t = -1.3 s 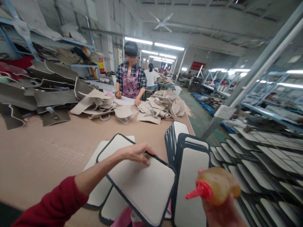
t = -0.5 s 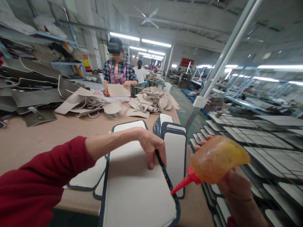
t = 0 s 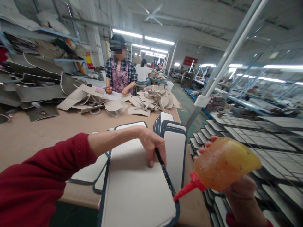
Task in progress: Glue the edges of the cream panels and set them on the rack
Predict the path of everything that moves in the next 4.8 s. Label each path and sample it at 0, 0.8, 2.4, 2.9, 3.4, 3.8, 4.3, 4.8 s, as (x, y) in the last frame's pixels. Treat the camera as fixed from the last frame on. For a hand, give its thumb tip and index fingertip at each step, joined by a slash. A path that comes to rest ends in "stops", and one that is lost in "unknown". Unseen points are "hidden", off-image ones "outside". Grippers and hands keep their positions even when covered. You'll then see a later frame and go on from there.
cream panel with dark edging: (135, 183) (136, 176) (141, 163) (141, 160) (139, 157) (139, 152) (143, 155) (143, 157)
glue bottle with red nozzle: (223, 166) (228, 166) (230, 173) (233, 177) (235, 182) (236, 181) (231, 178) (227, 175)
left hand: (148, 177)/(164, 174) (148, 164)/(163, 161) (150, 148)/(159, 145) (150, 146)/(157, 145) (149, 143)/(155, 143) (149, 138)/(155, 138) (152, 138)/(156, 136) (153, 137)/(156, 136)
right hand: (233, 169)/(216, 140) (249, 180)/(225, 143) (233, 177)/(236, 155) (240, 184)/(234, 157) (245, 179)/(234, 161) (234, 185)/(238, 166) unknown

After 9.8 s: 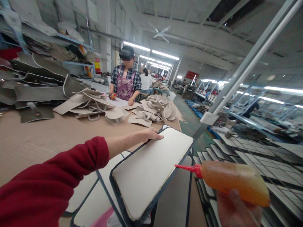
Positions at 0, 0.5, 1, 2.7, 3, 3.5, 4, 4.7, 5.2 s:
glue bottle with red nozzle: (230, 179) (223, 200) (219, 211) (226, 184) (217, 167) (197, 200) (194, 188) (227, 177) (220, 174)
left hand: (165, 139)/(162, 139) (158, 139)/(156, 138) (158, 136)/(156, 136) unknown
right hand: (229, 184)/(240, 172) (220, 206)/(227, 183) (224, 213)/(215, 188) (232, 185)/(235, 169) (219, 172)/(230, 162) (200, 208)/(210, 184) (204, 191)/(217, 173) (224, 186)/(239, 173) (217, 182)/(232, 171)

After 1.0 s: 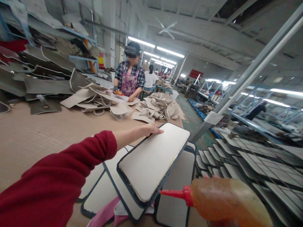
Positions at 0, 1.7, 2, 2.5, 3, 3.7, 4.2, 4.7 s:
cream panel with dark edging: (154, 159) hidden (160, 163) (163, 163) (163, 159) (158, 162) (158, 162) (158, 166)
glue bottle with red nozzle: (224, 202) (231, 178) (222, 164) (203, 192) (201, 181) (232, 172) (226, 170) (211, 161)
right hand: (230, 204)/(220, 182) (238, 179)/(241, 166) (225, 168)/(235, 160) (207, 198)/(216, 178) (210, 183)/(223, 169) (230, 180)/(245, 169) (223, 176)/(237, 168) (208, 168)/(224, 160)

